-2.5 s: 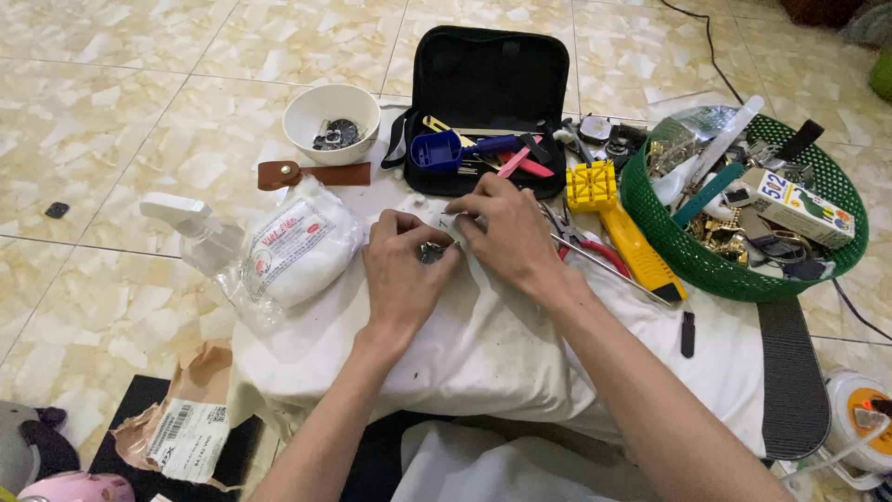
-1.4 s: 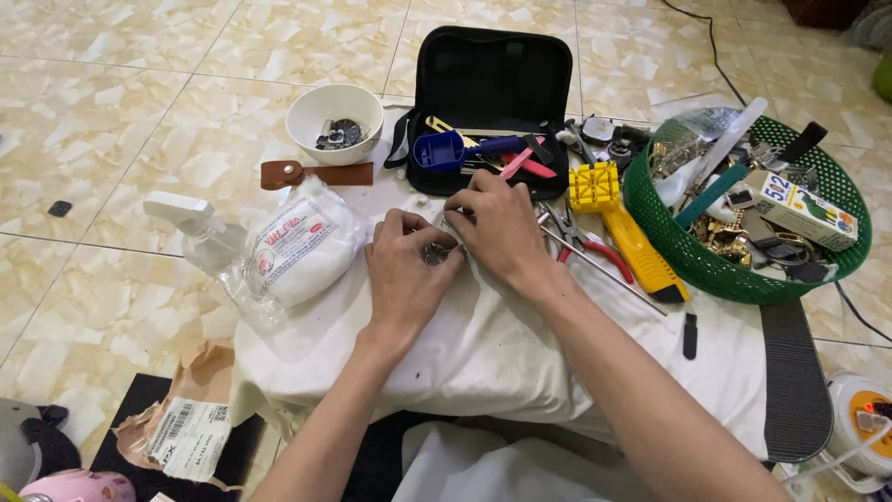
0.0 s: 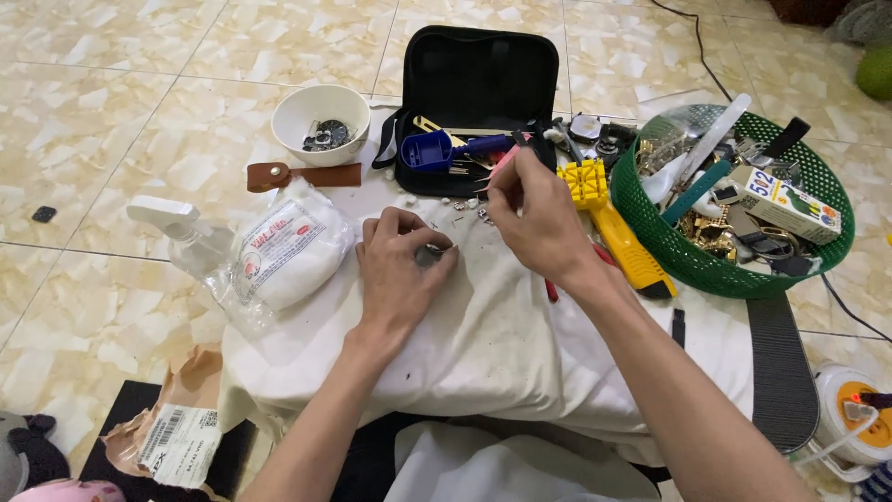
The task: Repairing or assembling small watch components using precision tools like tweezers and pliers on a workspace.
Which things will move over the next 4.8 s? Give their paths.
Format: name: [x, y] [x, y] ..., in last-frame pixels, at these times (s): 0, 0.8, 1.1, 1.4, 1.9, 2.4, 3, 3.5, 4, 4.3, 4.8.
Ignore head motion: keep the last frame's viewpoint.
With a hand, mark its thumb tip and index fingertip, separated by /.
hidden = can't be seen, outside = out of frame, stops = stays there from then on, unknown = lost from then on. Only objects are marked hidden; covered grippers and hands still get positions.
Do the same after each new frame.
silver metal watch band: [431, 251] [463, 246] [471, 245] [472, 246] [473, 245] [473, 249] stops
tiny metal watch pin: [482, 188] [504, 229] [499, 237] [497, 239] stops
left hand: [455, 250]/[448, 250] [486, 251]/[483, 246] [489, 248]/[489, 243] [494, 248]/[489, 242] [494, 248]/[492, 245] [494, 249]/[492, 248] [488, 252]/[490, 245] stops
right hand: [495, 197]/[494, 190] [514, 233]/[504, 226] [511, 238]/[505, 232] [509, 243]/[503, 237] [505, 241]/[507, 223] [504, 243]/[506, 227] [503, 244]/[497, 231] [505, 250]/[501, 230] [504, 249]/[500, 232] stops

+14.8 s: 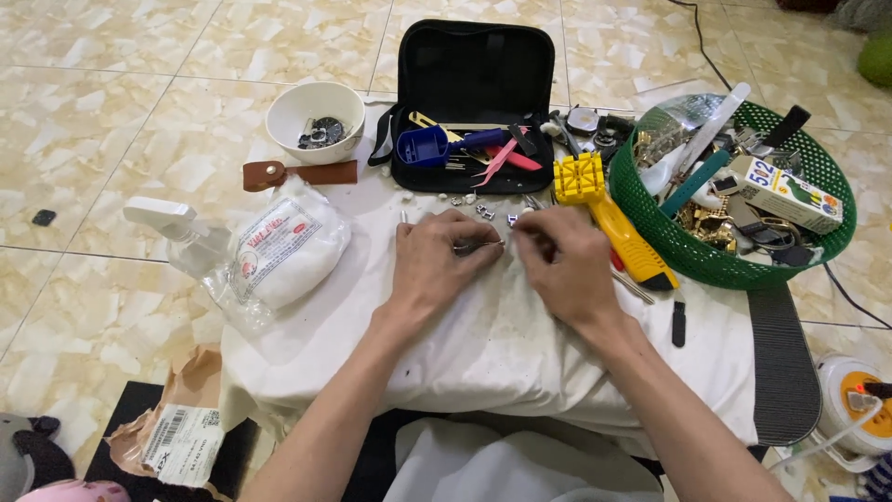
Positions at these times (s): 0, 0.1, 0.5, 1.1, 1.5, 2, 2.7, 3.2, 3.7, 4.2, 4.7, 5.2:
small watchmaker's hammer: [620, 280] [620, 280] [574, 246] [568, 255] stops
right hand: [519, 234]/[516, 226] [545, 224]/[545, 218] [558, 235]/[566, 231] [544, 234]/[539, 236] [538, 238]/[537, 237] [541, 242]/[542, 241] [539, 238]/[542, 239] [534, 235]/[535, 238] [537, 237]/[538, 237] [535, 242]/[536, 241] [538, 236]/[536, 238] [535, 235]/[534, 233]

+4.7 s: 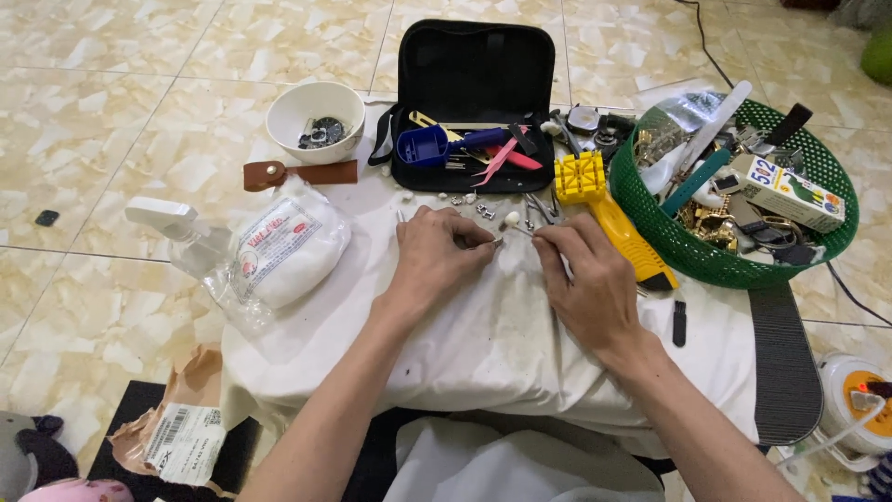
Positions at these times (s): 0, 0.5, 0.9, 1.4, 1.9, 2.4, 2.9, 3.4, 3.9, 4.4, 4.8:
silver metal watch band: [474, 244] [474, 244] [473, 243] [473, 246] [477, 247] [475, 232] [487, 234] [501, 221] [494, 229] [479, 238] [483, 232]
small watchmaker's hammer: [567, 257] [566, 255] [562, 259] [567, 260] [572, 252] [580, 253] [584, 249] [588, 252] [579, 253] stops
left hand: [492, 250]/[492, 242] [490, 248]/[492, 242] [489, 248]/[493, 241] [486, 249]/[492, 244] [494, 250]/[492, 243] [494, 234]/[495, 232] [490, 247]/[493, 230] [487, 226]/[487, 216] [498, 237]/[495, 227] [498, 246]/[496, 231] [497, 237]/[493, 221]
right hand: [538, 235]/[536, 237] [535, 234]/[534, 232] [530, 240]/[531, 241] [534, 247]/[537, 247] [544, 233]/[541, 230] [503, 240]/[498, 223] [513, 231]/[511, 222] [535, 222]/[534, 213] [526, 225]/[525, 220] [515, 227]/[511, 213] [516, 225]/[512, 212]

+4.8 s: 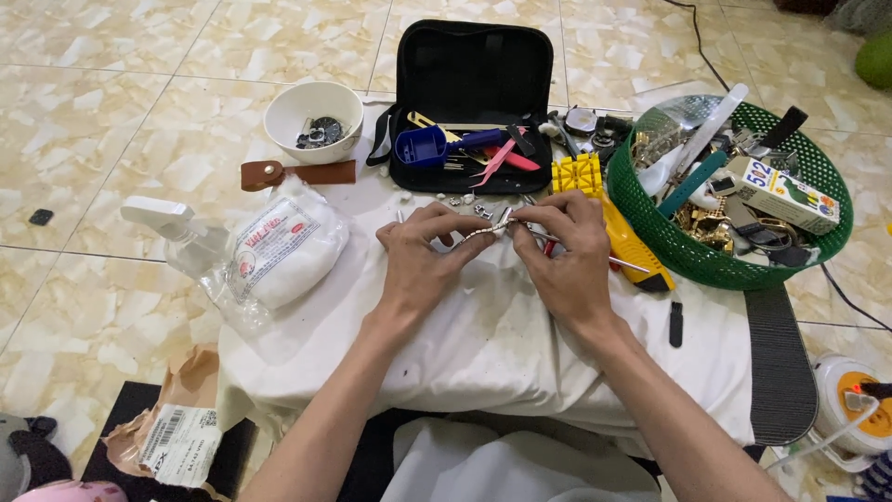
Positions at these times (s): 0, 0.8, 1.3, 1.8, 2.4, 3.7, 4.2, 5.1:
silver metal watch band: [482, 231] [473, 235] [468, 240] [459, 230] [464, 234] stops
small watchmaker's hammer: [576, 247] [576, 246] [609, 228] [599, 251] [614, 271] stops
left hand: [496, 237]/[492, 221] [488, 233]/[486, 225] [480, 240]/[482, 236] [469, 228]/[471, 223] [474, 233]/[482, 225] [485, 236]/[489, 231] stops
right hand: [515, 225]/[512, 211] [524, 232]/[528, 223] [566, 209]/[567, 201] [512, 234]/[518, 222] [505, 230]/[516, 224] [512, 239]/[508, 221] [510, 228]/[506, 221] [513, 237]/[506, 223]

